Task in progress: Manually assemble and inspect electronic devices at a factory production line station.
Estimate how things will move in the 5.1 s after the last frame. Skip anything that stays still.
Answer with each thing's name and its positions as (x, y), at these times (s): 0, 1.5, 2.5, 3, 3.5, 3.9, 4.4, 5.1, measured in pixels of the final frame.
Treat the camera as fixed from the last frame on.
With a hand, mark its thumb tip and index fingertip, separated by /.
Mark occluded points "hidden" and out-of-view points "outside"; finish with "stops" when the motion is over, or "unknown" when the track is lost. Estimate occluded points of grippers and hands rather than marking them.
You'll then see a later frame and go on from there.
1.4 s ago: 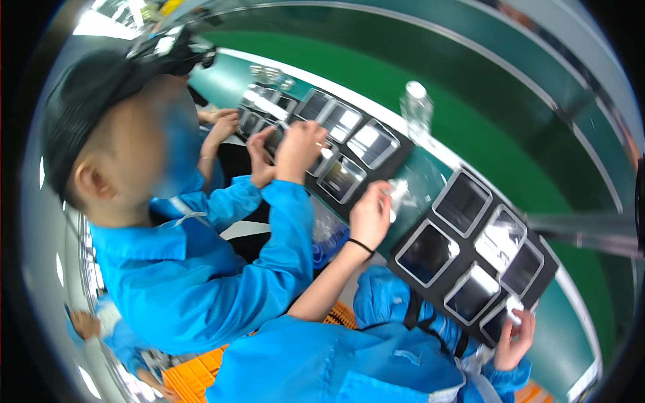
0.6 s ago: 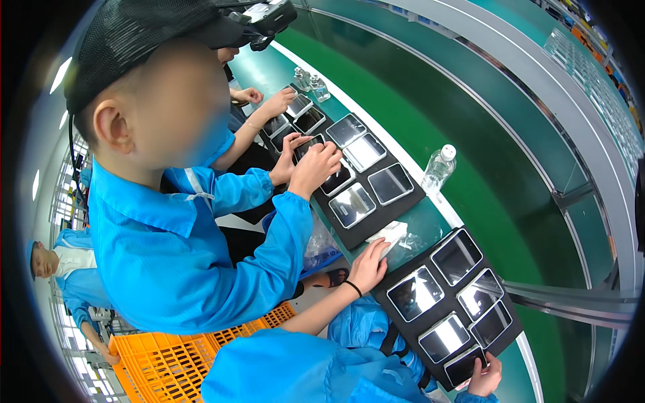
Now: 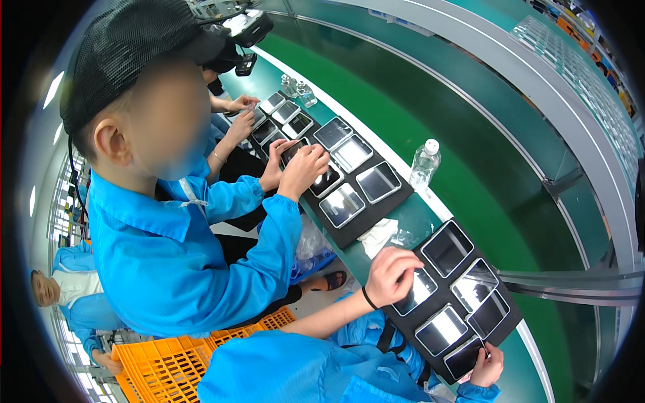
white wiping cloth: (378, 236) (378, 236) (378, 236) (395, 233) (386, 235) stops
white device with black screen: (465, 359) (469, 350) (474, 349) (464, 359) (467, 357) (466, 352) (466, 355) (472, 359)
white device with black screen: (415, 291) (415, 291) (415, 291) (415, 291) (415, 291) (415, 291) (417, 290) (454, 321)
left hand: (409, 265)/(418, 264) (436, 364)/(457, 356) (455, 364)/(468, 360) (384, 234)/(391, 229) (379, 251)/(376, 231) (363, 275)/(360, 259) (410, 305)/(410, 259) (423, 305)/(452, 301)
right hand: (483, 351)/(488, 345) (467, 357)/(471, 354) (444, 379)/(449, 378) (460, 365)/(464, 358) (456, 372)/(464, 362) (453, 369)/(474, 357) (447, 353)/(485, 360) (468, 368)/(486, 346)

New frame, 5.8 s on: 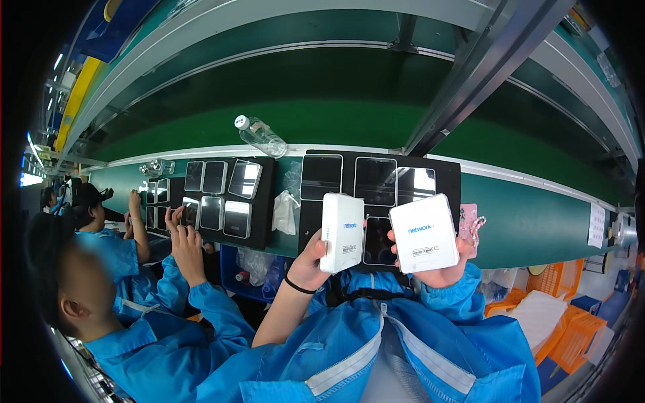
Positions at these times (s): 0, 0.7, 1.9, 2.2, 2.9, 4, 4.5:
white device with black screen: (424, 234) (402, 243) (392, 244) (410, 240) (438, 241) (439, 248) (439, 248)
white device with black screen: (343, 233) (291, 242) (306, 251) (330, 234) (322, 239) (318, 248) (318, 248)
white device with black screen: (380, 241) (380, 241) (380, 241) (380, 241) (380, 241) (394, 244) (408, 242)
left hand: (318, 243)/(352, 210) (252, 241)/(330, 209) (260, 255)/(343, 223) (350, 248)/(309, 217) (342, 248)/(301, 224) (384, 266)/(376, 234) (396, 278)/(387, 238)
right hand: (467, 240)/(412, 209) (423, 256)/(390, 225) (404, 252)/(385, 233) (422, 242)/(410, 230) (428, 246)/(463, 219) (407, 251)/(429, 231) (388, 263)/(424, 229)

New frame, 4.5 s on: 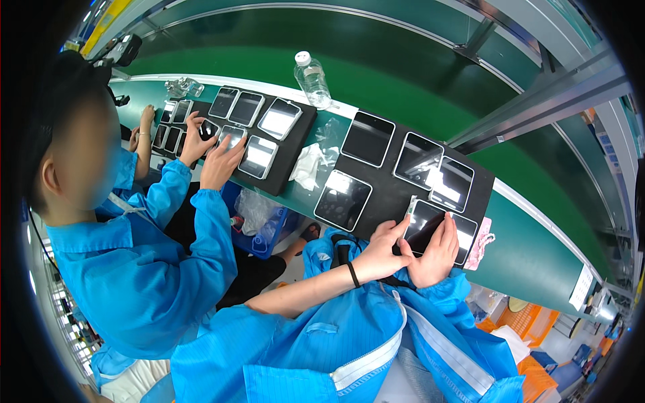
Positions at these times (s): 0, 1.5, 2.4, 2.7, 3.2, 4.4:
left hand: (406, 258)/(407, 215) (401, 210)/(400, 197) (404, 221)/(404, 191) (366, 176)/(355, 150) (358, 176)/(334, 170) (347, 176)/(335, 162)
right hand: (401, 240)/(444, 219) (402, 243)/(438, 214) (411, 227)/(443, 203) (456, 224)/(480, 209) (471, 222)/(478, 224) (468, 225)/(477, 220)

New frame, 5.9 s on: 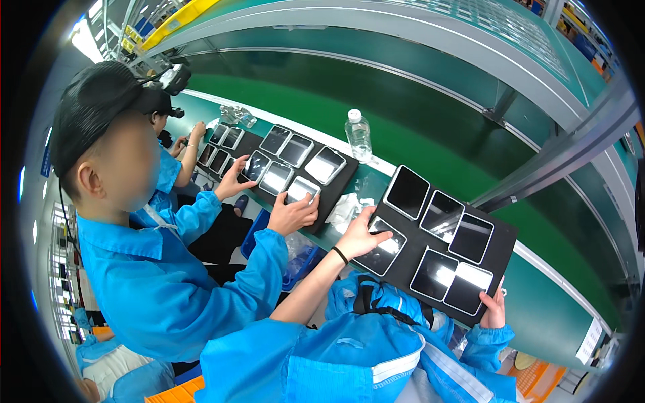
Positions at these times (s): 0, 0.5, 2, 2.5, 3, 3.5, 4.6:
black foam tray: (428, 245) (436, 244) (428, 243) (425, 243) (426, 240) (407, 226) (358, 201)
white device with black screen: (468, 288) (468, 289) (464, 287) (463, 288) (464, 286) (450, 271) (406, 232)
white device with black screen: (379, 246) (379, 243) (374, 246) (368, 245) (366, 244) (343, 235) (304, 224)
white device with black screen: (434, 274) (431, 273) (430, 274) (428, 274) (425, 272) (408, 258) (363, 232)
left hand: (390, 236)/(378, 211) (387, 225)/(380, 206) (365, 207)/(379, 213) (356, 208)/(373, 212) (357, 208)/(370, 211) (328, 201)/(344, 191) (276, 190)/(292, 180)
right hand: (480, 296)/(492, 270) (477, 295)/(483, 275) (486, 289)/(481, 276) (481, 288)/(476, 277) (485, 285)/(482, 272) (473, 265)/(469, 248) (430, 219)/(424, 201)

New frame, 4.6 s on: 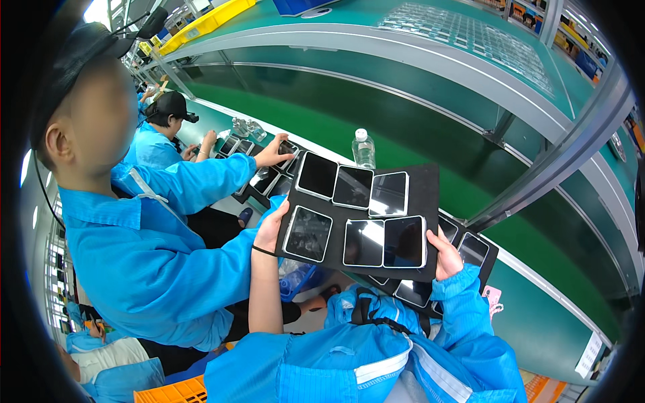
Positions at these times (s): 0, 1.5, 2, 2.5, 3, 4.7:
black foam tray: (360, 215) (346, 208) (327, 202) (308, 200) (288, 190) (255, 159)
white device with black screen: (404, 242) (391, 240) (370, 232) (351, 224) (328, 210) (265, 179)
white device with black screen: (307, 234) (295, 219) (278, 212) (261, 208) (246, 205) (229, 165)
white device with black screen: (364, 243) (349, 234) (329, 227) (310, 221) (289, 210) (248, 172)
left hand: (283, 200)/(298, 192) (283, 214)/(293, 201) (277, 214)/(290, 203) (261, 215)/(274, 205) (253, 222)/(265, 216) (225, 195)/(232, 195)
right hand: (427, 232)/(422, 216) (416, 234)/(412, 219) (395, 227)/(393, 213) (375, 219)/(376, 200) (349, 204)/(350, 187) (278, 181)/(287, 172)

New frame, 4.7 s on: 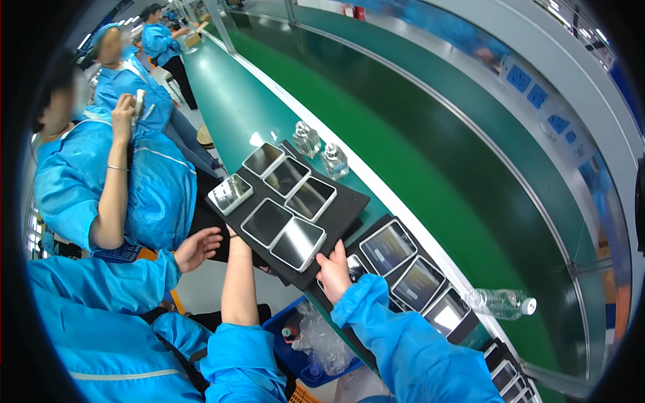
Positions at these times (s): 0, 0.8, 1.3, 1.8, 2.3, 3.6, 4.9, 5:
black foam tray: (287, 207) (315, 244) stops
white device with black screen: (298, 244) (292, 258) (292, 258) (292, 258) hidden hidden hidden hidden
white device with black screen: (267, 223) (262, 235) (262, 235) (262, 235) hidden hidden hidden hidden
white device with black screen: (506, 372) (506, 372) (506, 372) (501, 371) (500, 371) (500, 369) (526, 387) (526, 388)
left hand: (215, 227)/(224, 225) (243, 258)/(241, 252) (461, 379)/(471, 364) (477, 377)/(494, 351) (471, 381)/(494, 352) (479, 377)/(497, 343) (508, 393)/(516, 353) (507, 394)/(517, 354)
right hand: (320, 253)/(334, 232) outside/(346, 390) outside outside outside/(507, 399) (485, 390)/(518, 356) (491, 394)/(524, 372) (490, 392)/(522, 367)

